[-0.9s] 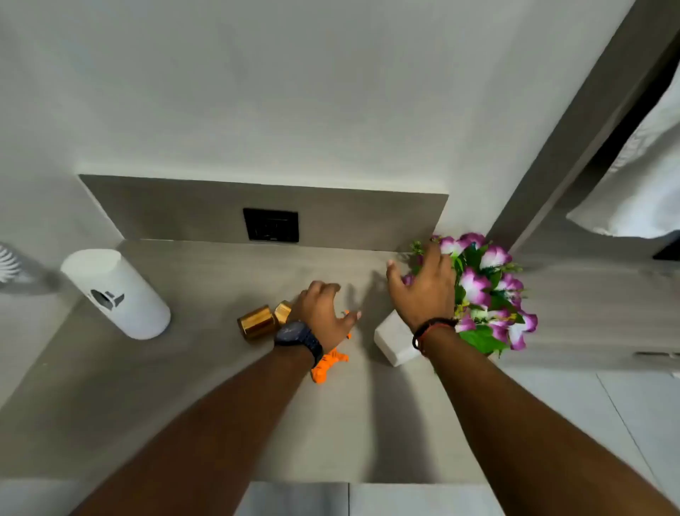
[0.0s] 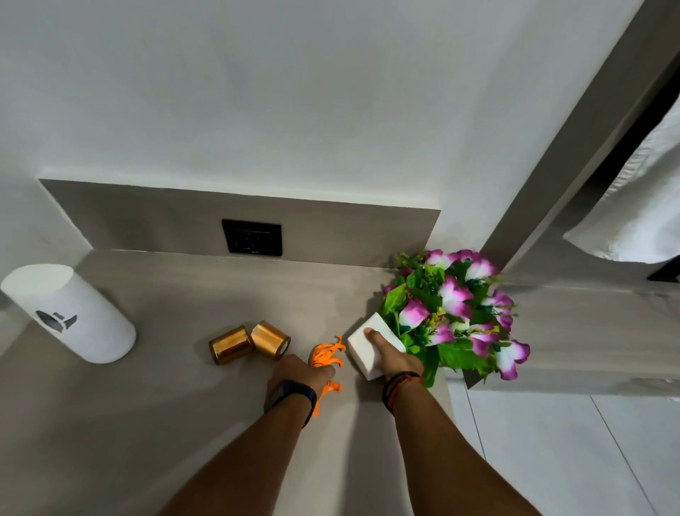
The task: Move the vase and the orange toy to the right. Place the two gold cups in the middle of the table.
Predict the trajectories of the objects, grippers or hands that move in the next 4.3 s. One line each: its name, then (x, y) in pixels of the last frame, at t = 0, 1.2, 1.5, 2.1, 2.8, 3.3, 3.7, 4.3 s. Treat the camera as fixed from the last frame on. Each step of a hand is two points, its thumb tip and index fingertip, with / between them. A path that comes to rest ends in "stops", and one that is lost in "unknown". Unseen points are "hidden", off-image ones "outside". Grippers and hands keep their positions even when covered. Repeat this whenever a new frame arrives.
white vase with purple flowers: (436, 317) (425, 282) (423, 275) stops
orange toy tiger: (327, 367) (347, 310) (346, 311) stops
gold candle cup: (231, 345) (231, 345) (231, 345) (240, 341) (229, 311) (235, 296) stops
gold candle cup: (270, 339) (270, 339) (270, 339) (267, 337) (282, 306) (285, 294) stops
left hand: (333, 368)/(312, 373) (355, 309)/(337, 298) (351, 300)/(326, 291) (247, 370)/(234, 324) (235, 324)/(229, 306) (244, 311)/(233, 289) (225, 326)/(196, 295) (124, 340)/(37, 350)

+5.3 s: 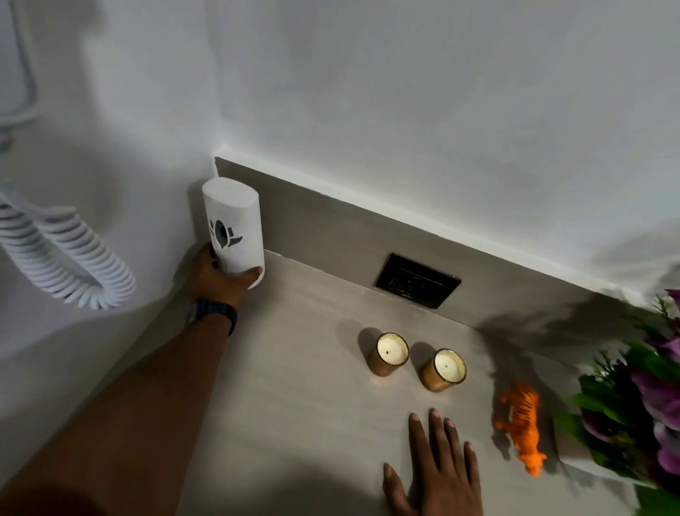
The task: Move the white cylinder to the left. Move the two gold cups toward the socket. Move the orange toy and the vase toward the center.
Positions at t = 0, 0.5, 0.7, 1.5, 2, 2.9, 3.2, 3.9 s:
white vase with purple flowers: (632, 420) (632, 420) (632, 420) (632, 420) (632, 420) (632, 420) (659, 404) (635, 365)
orange toy tiger: (524, 427) (524, 427) (524, 427) (524, 427) (524, 427) (524, 427) (527, 416) (508, 366)
gold candle cup: (388, 354) (388, 354) (388, 354) (371, 316) (368, 295) (375, 300) stops
gold candle cup: (443, 370) (443, 370) (443, 370) (438, 343) (439, 324) stops
left hand: (263, 271)/(228, 246) (266, 273)/(215, 245) (332, 328)/(266, 280) (381, 335)/(364, 307) (375, 314)/(358, 292) (525, 449)/(473, 405) (555, 435)/(504, 403) (518, 379)/(498, 376)
right hand: (379, 468)/(407, 412) (388, 463)/(418, 409) (401, 445)/(434, 413) (417, 345)/(445, 340) (417, 325)/(448, 321) outside (573, 476)/(605, 478) (551, 430)/(560, 435)

